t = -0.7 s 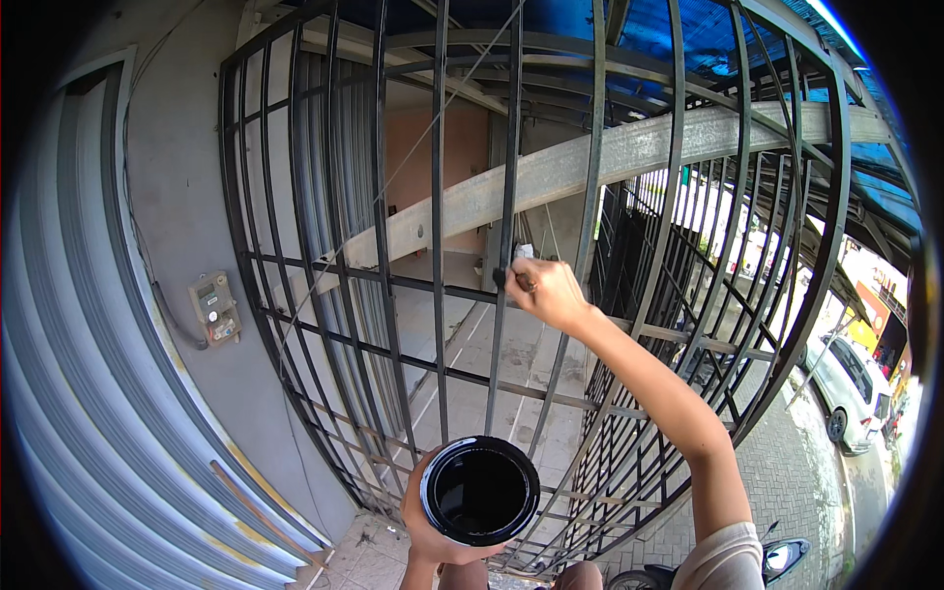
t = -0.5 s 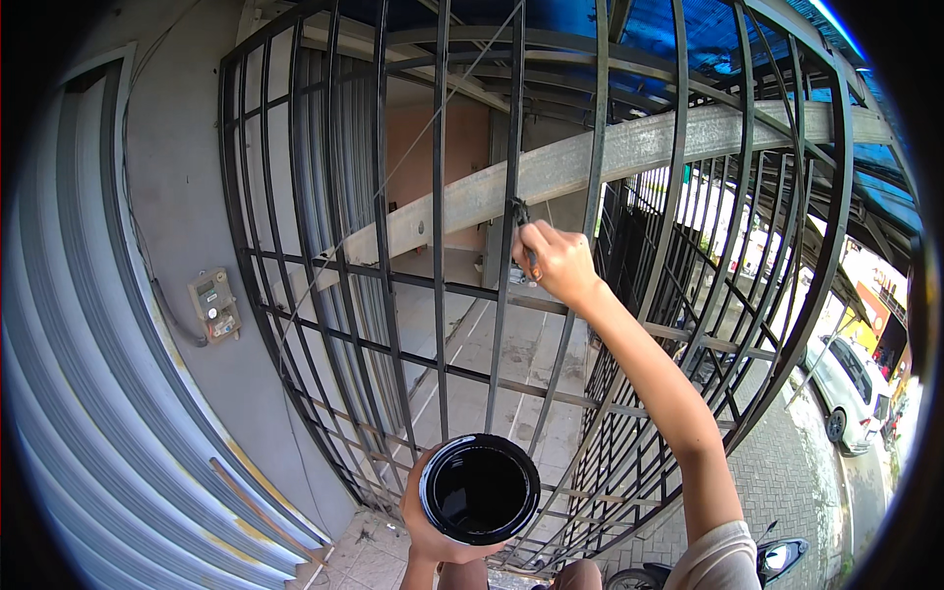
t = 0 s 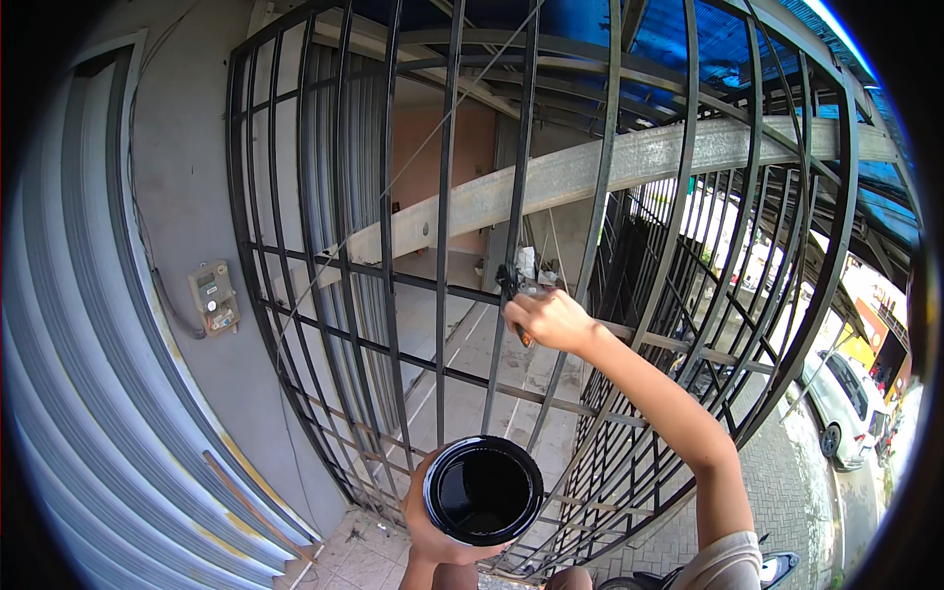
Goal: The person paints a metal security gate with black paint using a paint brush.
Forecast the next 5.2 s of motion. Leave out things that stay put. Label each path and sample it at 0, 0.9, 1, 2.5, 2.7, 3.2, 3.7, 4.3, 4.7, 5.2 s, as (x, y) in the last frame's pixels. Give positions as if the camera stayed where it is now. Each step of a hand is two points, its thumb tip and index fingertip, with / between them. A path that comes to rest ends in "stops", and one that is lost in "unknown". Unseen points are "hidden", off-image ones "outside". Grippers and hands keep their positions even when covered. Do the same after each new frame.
open can of black paint: (482, 491) (487, 503) (486, 505) hidden (480, 507) (479, 505) (467, 503) (462, 505) (460, 503) (490, 509)
paint brush with black and orange handle: (513, 299) (525, 281) (531, 254) (523, 296) (531, 269) (530, 216) (528, 200) (510, 294) (539, 353) (572, 494)
right hand: (523, 318)/(522, 311) (525, 297)/(534, 290) (530, 277)/(537, 269) (521, 299)/(535, 304) (527, 291)/(535, 291) (527, 240)/(533, 235) (531, 223)/(533, 218) (515, 315)/(514, 311) (543, 356)/(549, 359) (566, 494)/(572, 495)

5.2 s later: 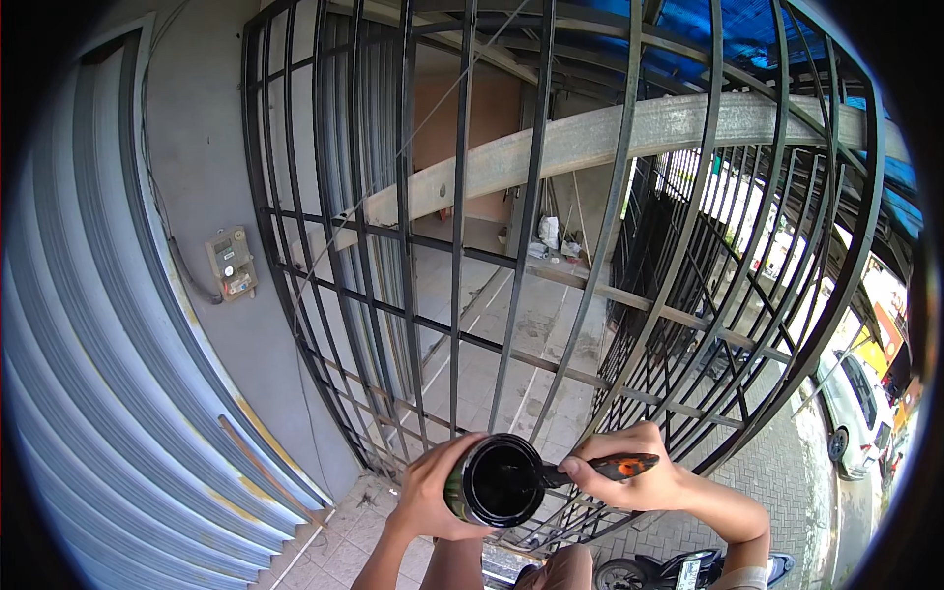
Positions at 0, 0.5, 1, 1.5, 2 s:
open can of black paint: (496, 481) (508, 484) (500, 463) (489, 445) (469, 455)
paint brush with black and orange handle: (578, 471) (551, 464) (552, 446) (552, 426) (527, 326)
left hand: (498, 511)/(481, 437) (515, 522)/(494, 446) (513, 495)/(479, 425) (505, 480)/(465, 413) (489, 488)/(442, 427)
right hand: (571, 470)/(578, 472) (550, 442)/(543, 462) (572, 418)/(562, 436) (584, 397)/(572, 415) (530, 351)/(529, 338)

